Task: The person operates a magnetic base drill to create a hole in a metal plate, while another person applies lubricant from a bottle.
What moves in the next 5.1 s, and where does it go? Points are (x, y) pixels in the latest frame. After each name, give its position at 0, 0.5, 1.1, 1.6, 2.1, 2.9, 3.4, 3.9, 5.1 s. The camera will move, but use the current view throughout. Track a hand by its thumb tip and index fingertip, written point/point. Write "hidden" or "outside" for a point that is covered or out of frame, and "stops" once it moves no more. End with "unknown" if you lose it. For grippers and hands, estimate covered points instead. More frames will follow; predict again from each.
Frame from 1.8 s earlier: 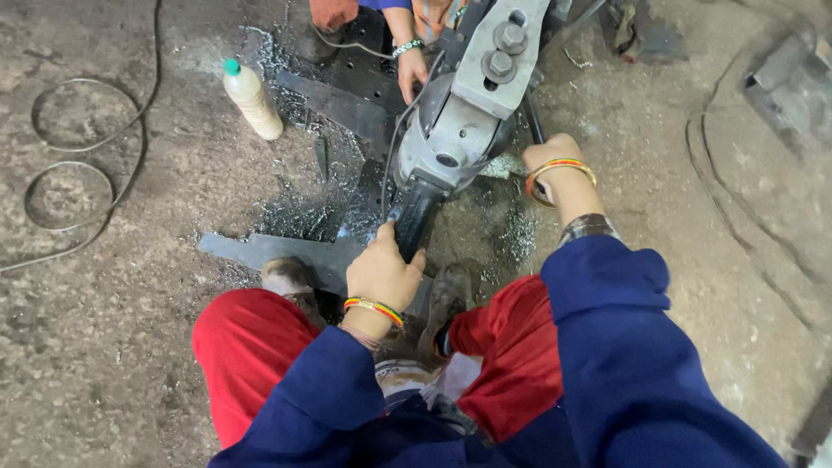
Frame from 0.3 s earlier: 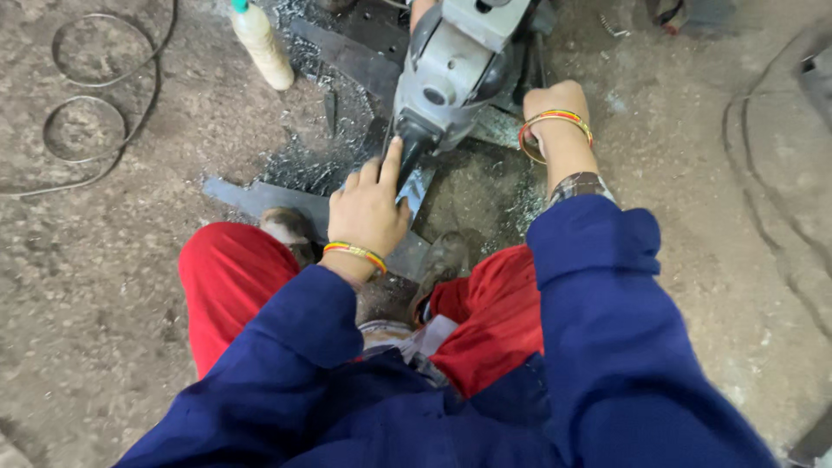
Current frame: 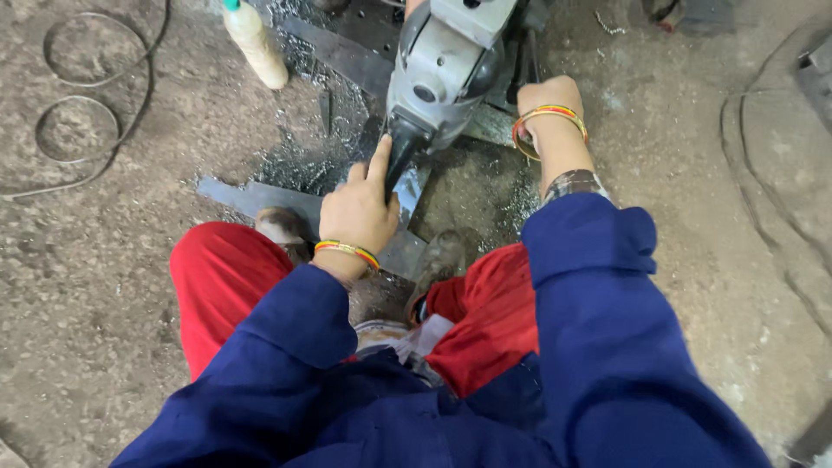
left hand: (392, 201)/(382, 134) (396, 194)/(374, 135) (395, 191)/(370, 149) (393, 191)/(368, 151) (392, 189)/(368, 150) (398, 189)/(375, 148) (399, 188)/(370, 146) stops
right hand: (534, 96)/(528, 112) (535, 94)/(528, 107) (533, 92)/(529, 105) (524, 90)/(525, 104) (520, 91)/(526, 105) (529, 91)/(528, 103) (527, 88)/(532, 95) stops

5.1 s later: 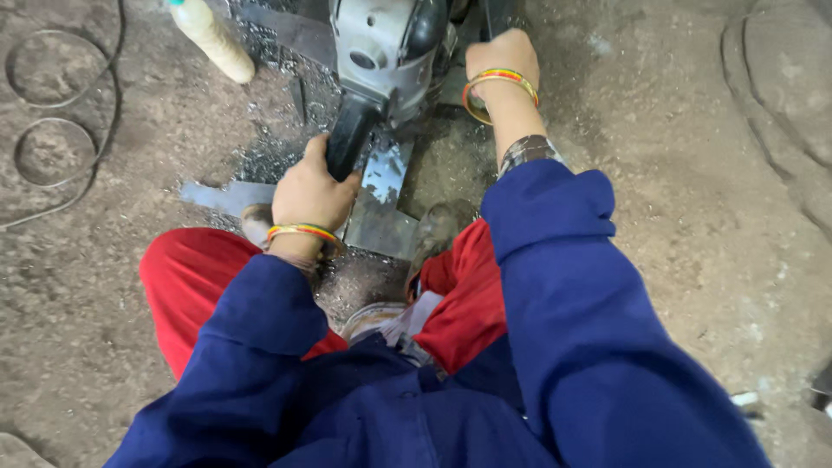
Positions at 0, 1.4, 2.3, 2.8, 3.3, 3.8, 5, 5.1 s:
grey magnetic base drill: (386, 39) (380, 44) (385, 49) (386, 46) (385, 50) stops

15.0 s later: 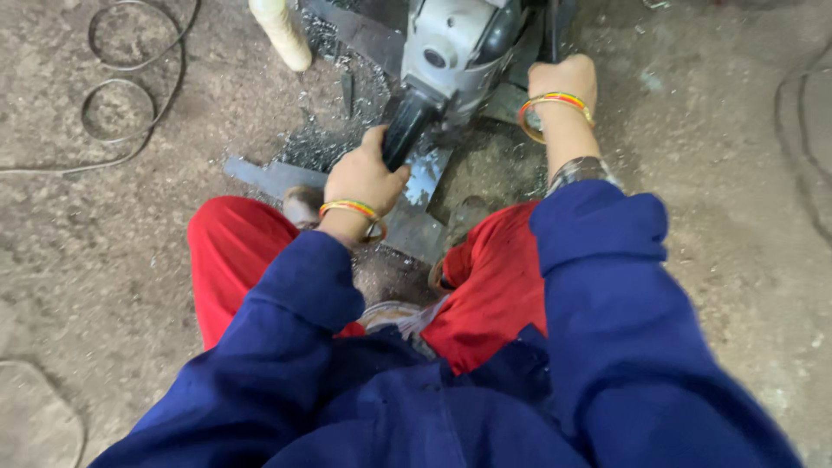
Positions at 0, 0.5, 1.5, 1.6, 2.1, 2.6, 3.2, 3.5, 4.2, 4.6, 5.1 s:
left hand: (407, 167)/(384, 126) (408, 163)/(385, 124) (408, 154)/(385, 117) (405, 153)/(382, 115) (404, 149)/(380, 109) (403, 156)/(379, 117) (402, 155)/(379, 115) (403, 159)/(380, 120) (406, 156)/(383, 117) (409, 156)/(384, 117) (405, 162)/(380, 121)
right hand: (543, 68)/(559, 72) (545, 67)/(561, 70) (545, 58)/(556, 60) (546, 57)/(555, 60) (536, 58)/(546, 64) (537, 55)/(547, 59) (538, 64)/(549, 67) (543, 63)/(558, 64) (545, 62)/(563, 62) (540, 65)/(555, 67) (545, 58)/(564, 59)

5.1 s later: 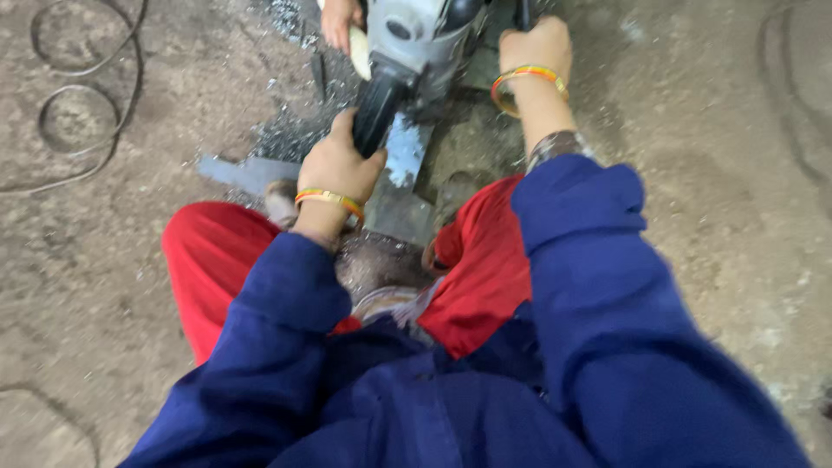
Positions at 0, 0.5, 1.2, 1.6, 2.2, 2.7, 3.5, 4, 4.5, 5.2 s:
right hand: (516, 34)/(535, 33) (507, 46)/(526, 45) (512, 40)/(533, 40) (514, 36)/(530, 35) (515, 36)/(526, 38) (510, 52)/(521, 50) (512, 36)/(534, 32) (509, 48)/(521, 52) (511, 43)/(525, 46) (512, 49)/(531, 45)

